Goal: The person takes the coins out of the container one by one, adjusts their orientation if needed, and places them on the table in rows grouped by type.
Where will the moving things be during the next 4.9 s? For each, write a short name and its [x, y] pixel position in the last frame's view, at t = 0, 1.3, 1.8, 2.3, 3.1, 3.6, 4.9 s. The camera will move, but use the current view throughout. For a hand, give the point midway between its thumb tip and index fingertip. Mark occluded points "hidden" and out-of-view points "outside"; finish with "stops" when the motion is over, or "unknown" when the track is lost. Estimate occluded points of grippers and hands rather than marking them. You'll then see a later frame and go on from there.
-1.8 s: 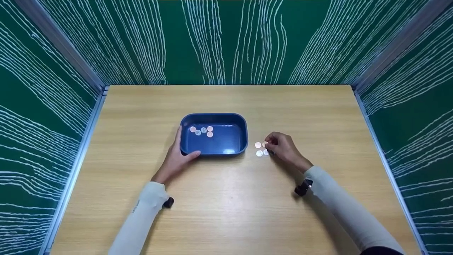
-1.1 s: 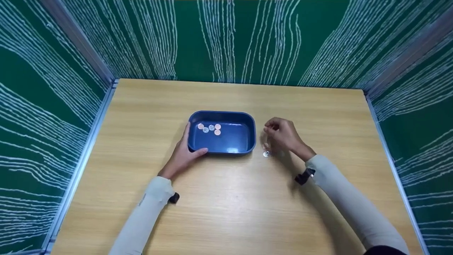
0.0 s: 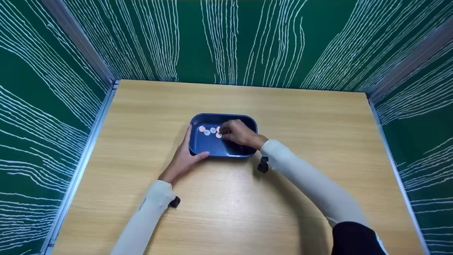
copper coin: [219, 135] [231, 137] [247, 132] [268, 135] [283, 149] hidden hidden
right hand: [230, 133] [239, 133] [255, 131] [276, 134] [292, 148] [287, 143] [240, 125]

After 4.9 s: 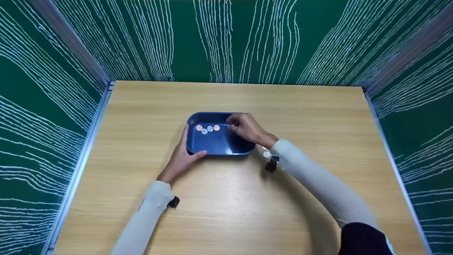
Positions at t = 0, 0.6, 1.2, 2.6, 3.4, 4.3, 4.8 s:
copper coin: [217, 127] [217, 127] [216, 131] [253, 126] [287, 140] [289, 147] [289, 146]
right hand: [237, 123] [227, 125] [225, 128] [262, 124] [297, 139] [299, 145] [298, 143]

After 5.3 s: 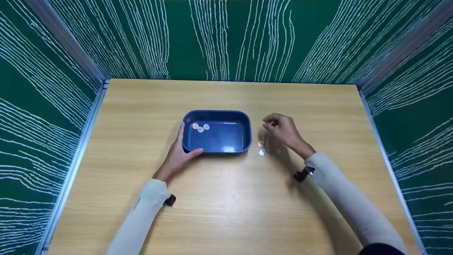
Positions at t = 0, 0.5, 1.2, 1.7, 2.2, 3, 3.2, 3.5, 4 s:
silver coin: [206, 127] [206, 127] [206, 127] [207, 129] [214, 131] [265, 127] [278, 138] [288, 147] [287, 151]
right hand: [272, 122] [236, 119] [217, 123] [216, 127] [223, 129] [275, 126] [288, 136] [298, 146] [298, 150]

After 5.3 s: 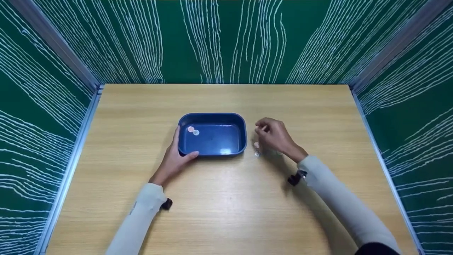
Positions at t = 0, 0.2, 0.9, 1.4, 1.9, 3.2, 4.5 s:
silver coin: [196, 132] [196, 132] [196, 132] [196, 132] [196, 132] [224, 130] [276, 142]
right hand: [265, 127] [253, 123] [221, 123] [209, 129] [206, 130] [233, 129] [288, 141]

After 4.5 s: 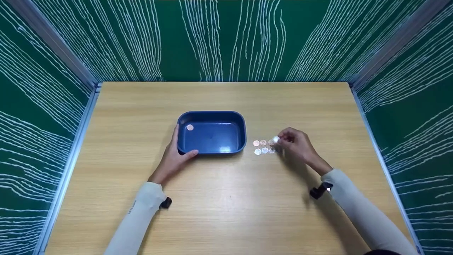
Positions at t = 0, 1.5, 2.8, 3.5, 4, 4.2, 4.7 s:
silver coin: [276, 140] [285, 148] stops
copper coin: [190, 127] [190, 127] [190, 127] [192, 130] [205, 127] [212, 124] [228, 126]
right hand: [287, 139] [262, 126] [202, 126] [201, 131] [214, 125] [221, 123] [237, 125]

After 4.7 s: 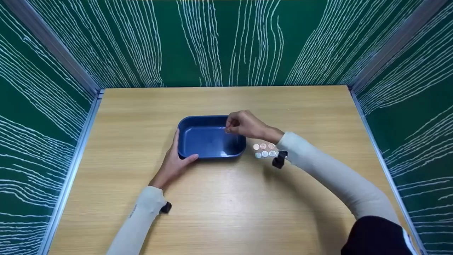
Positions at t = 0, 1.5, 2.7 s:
copper coin: [227, 130] [270, 140] [287, 146]
right hand: [236, 129] [278, 137] [297, 143]

